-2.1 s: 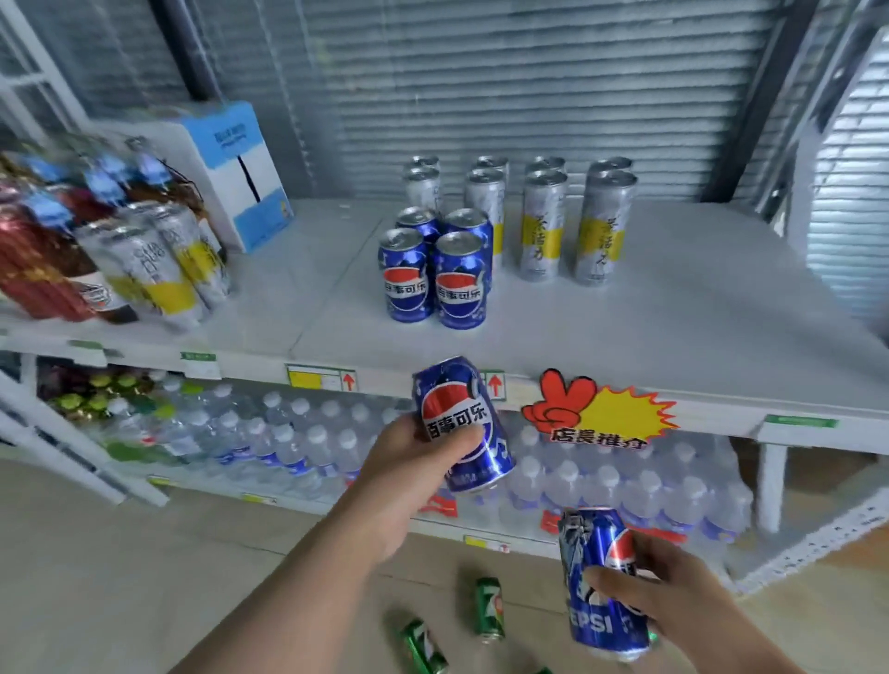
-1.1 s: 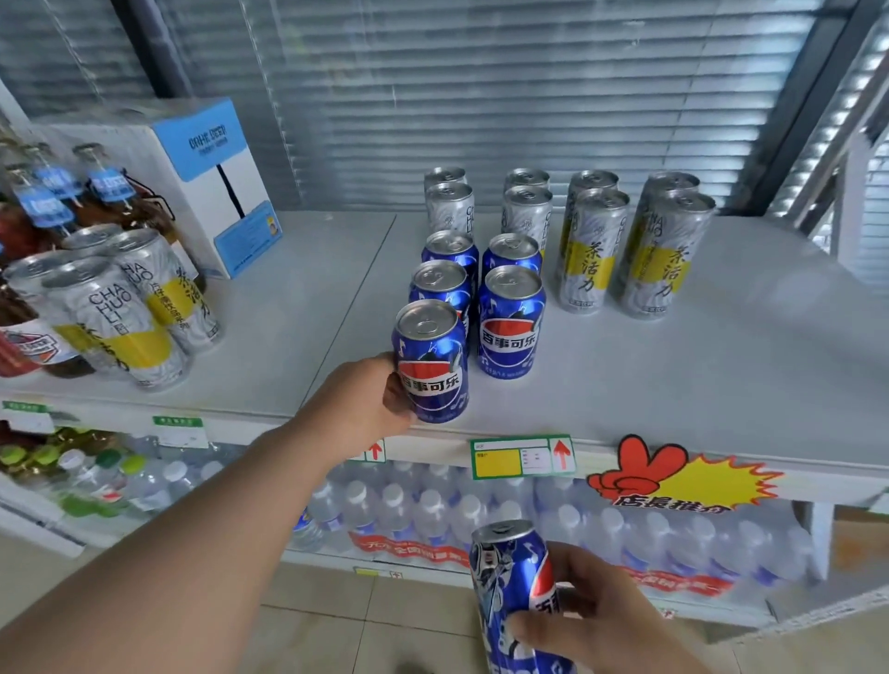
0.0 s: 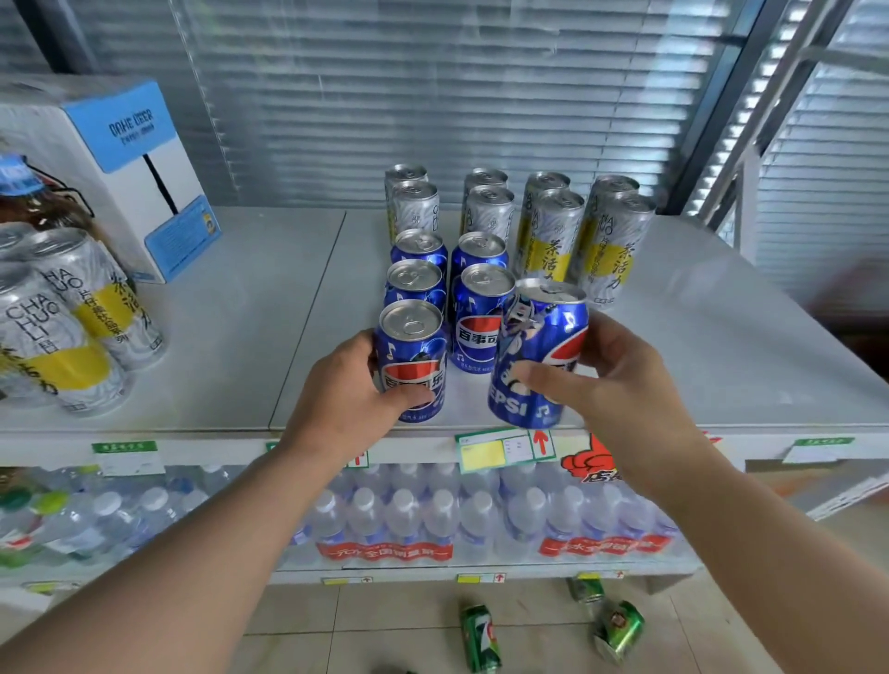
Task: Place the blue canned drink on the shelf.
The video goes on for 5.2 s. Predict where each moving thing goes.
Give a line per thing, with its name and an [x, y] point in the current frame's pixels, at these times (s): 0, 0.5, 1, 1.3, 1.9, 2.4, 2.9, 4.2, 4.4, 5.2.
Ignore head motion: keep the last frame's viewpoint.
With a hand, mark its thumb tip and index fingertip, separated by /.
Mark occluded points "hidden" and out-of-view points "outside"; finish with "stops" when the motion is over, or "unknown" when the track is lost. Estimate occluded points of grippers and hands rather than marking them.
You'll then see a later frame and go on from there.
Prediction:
blue Pepsi can: [538, 353] [495, 363] [486, 362] stops
left hand: [432, 393]/[407, 345] [431, 393]/[404, 344] [431, 393]/[406, 345] [430, 390]/[407, 343] [426, 407]/[397, 346] [344, 276]/[333, 283] [380, 220]/[414, 238] [435, 394]/[393, 332] [423, 382]/[372, 312] [412, 155]/[412, 166]
right hand: [518, 370]/[539, 318] [454, 384]/[517, 337] [467, 392]/[501, 334] [468, 387]/[506, 330] [478, 400]/[502, 348] [540, 295]/[534, 276] [518, 251]/[462, 252] [462, 405]/[494, 343] [472, 390]/[520, 331] [465, 149]/[486, 152]

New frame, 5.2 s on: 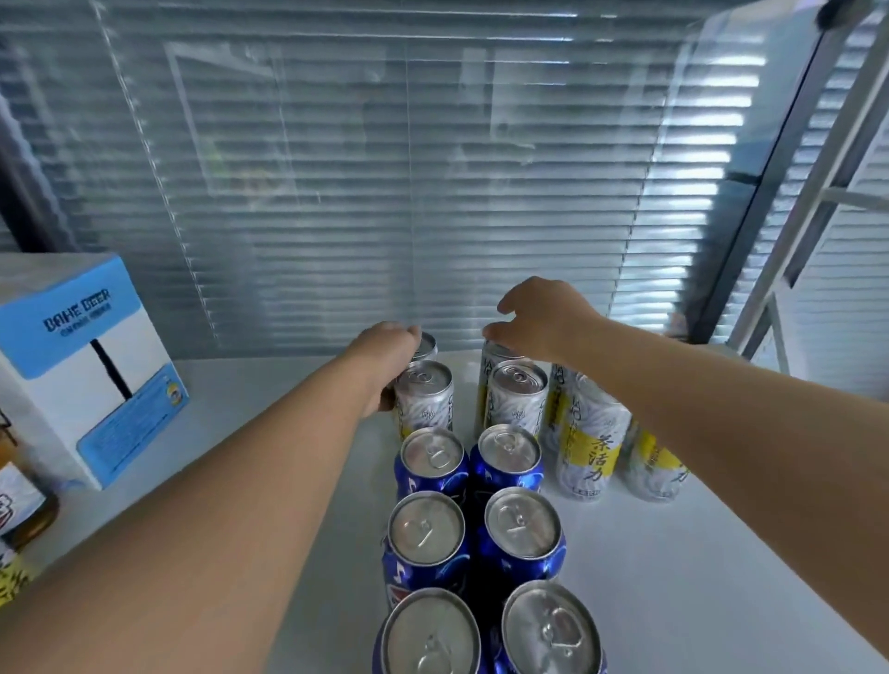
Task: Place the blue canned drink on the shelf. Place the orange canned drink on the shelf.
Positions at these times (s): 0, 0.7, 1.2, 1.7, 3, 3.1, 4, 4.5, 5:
left hand: [416, 325]/[416, 331] [434, 339]/[430, 330] [437, 355]/[411, 373] [436, 379]/[424, 394] outside outside unknown
right hand: [482, 323]/[504, 318] [481, 346]/[512, 344] [486, 377]/[551, 357] [491, 403]/[546, 378] outside outside unknown

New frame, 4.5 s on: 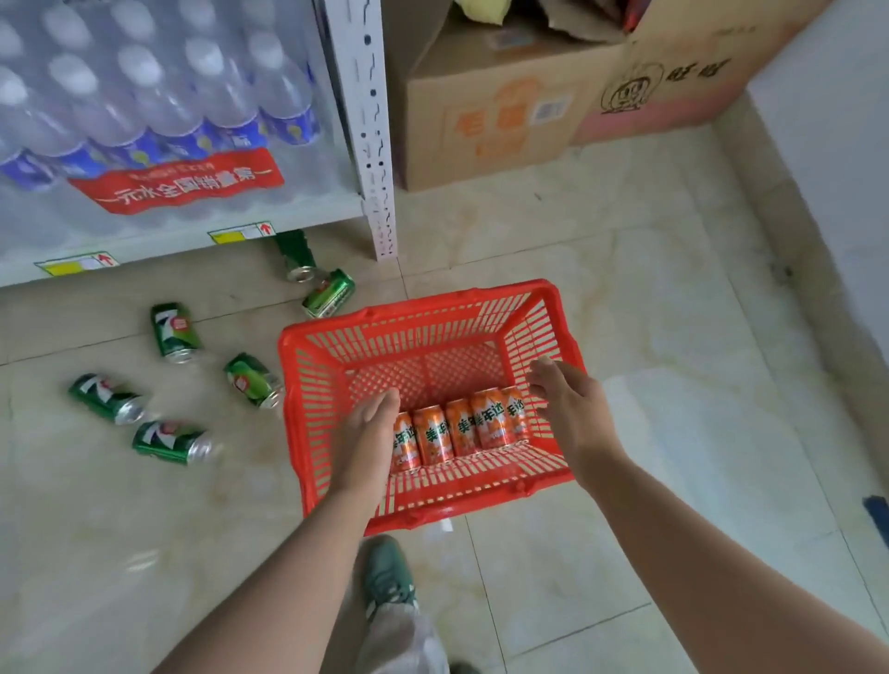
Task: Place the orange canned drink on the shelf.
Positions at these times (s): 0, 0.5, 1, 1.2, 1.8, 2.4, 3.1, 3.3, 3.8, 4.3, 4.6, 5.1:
orange Mirinda can: [433, 435] [433, 435] [438, 426] [449, 424] [403, 394] [170, 178] hidden hidden hidden hidden hidden hidden
orange Mirinda can: [492, 418] [489, 416] [497, 399] [502, 388] [500, 363] [451, 150] hidden hidden hidden hidden hidden hidden
left hand: [400, 386]/[399, 385] [440, 402]/[437, 404] [452, 409]/[430, 419] [467, 414]/[433, 417] [424, 384]/[401, 373] [220, 138]/[175, 133] unknown
right hand: [543, 355]/[526, 365] [484, 415]/[496, 414] [479, 399]/[495, 399] [488, 392]/[500, 390] [481, 364]/[501, 358] [391, 161]/[433, 144] unknown

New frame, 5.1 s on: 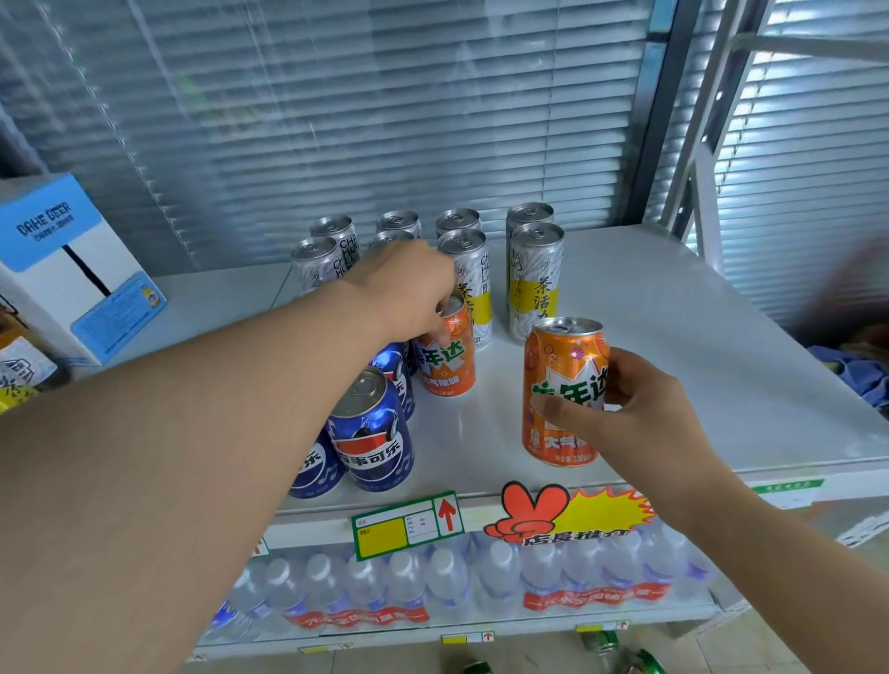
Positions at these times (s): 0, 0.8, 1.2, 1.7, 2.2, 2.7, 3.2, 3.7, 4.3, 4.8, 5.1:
orange Mirinda can: [444, 347] [445, 339] [442, 342] [443, 341] [442, 340] [448, 340] [442, 327] stops
orange Mirinda can: [564, 391] [519, 361] [511, 345] [504, 329] stops
left hand: [457, 339]/[444, 301] [458, 328]/[428, 312] [455, 327]/[423, 305] [458, 329]/[428, 311] [458, 328]/[425, 307] [476, 308]/[432, 296] [648, 448]/[634, 427] outside outside outside outside
right hand: [542, 402]/[561, 365] [493, 392]/[532, 335] [506, 380]/[517, 329] [497, 360]/[513, 320] [503, 355]/[522, 317] [535, 324]/[542, 320] [829, 455]/[777, 480] outside outside outside outside

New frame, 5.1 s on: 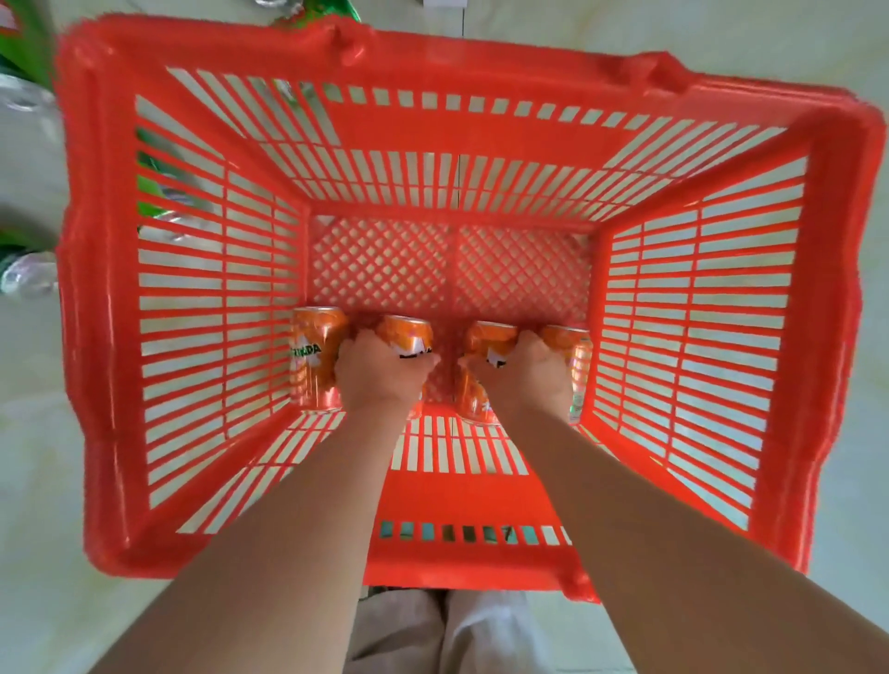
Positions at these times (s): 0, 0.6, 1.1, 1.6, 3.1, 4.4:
orange Mirinda can: [406, 354] [339, 250] hidden hidden hidden hidden
orange Mirinda can: [486, 368] [642, 280] hidden hidden hidden hidden
left hand: [439, 345]/[385, 344] [453, 204]/[343, 202] unknown
right hand: [464, 352]/[509, 349] [558, 236]/[664, 182] unknown

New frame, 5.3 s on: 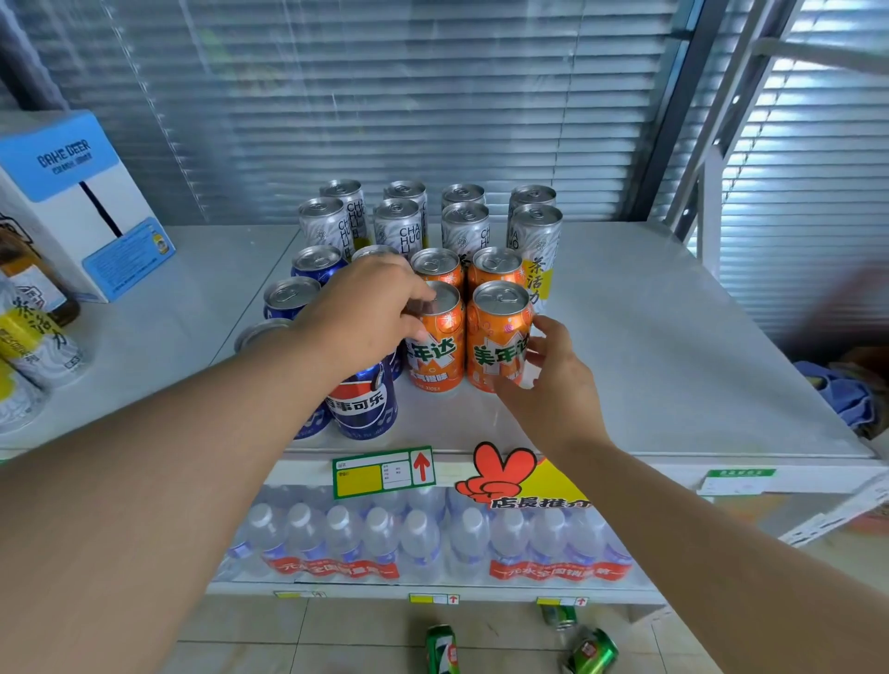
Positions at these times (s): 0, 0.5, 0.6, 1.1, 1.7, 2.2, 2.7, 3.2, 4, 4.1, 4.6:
orange Mirinda can: hidden hidden hidden outside outside outside outside outside outside [643, 647] [480, 382]
orange Mirinda can: hidden hidden hidden outside outside outside outside outside outside outside [624, 450]
left hand: [431, 331]/[437, 284] [462, 297]/[460, 277] [493, 316]/[496, 302] [752, 630]/[747, 619] outside outside outside outside outside/[673, 611] [705, 667]/[626, 568] [518, 410]/[463, 306]
right hand: [489, 370]/[533, 313] [567, 350]/[576, 334] [606, 360]/[598, 356] outside/[886, 660] outside outside outside outside outside outside/[804, 637] [579, 414]/[631, 373]

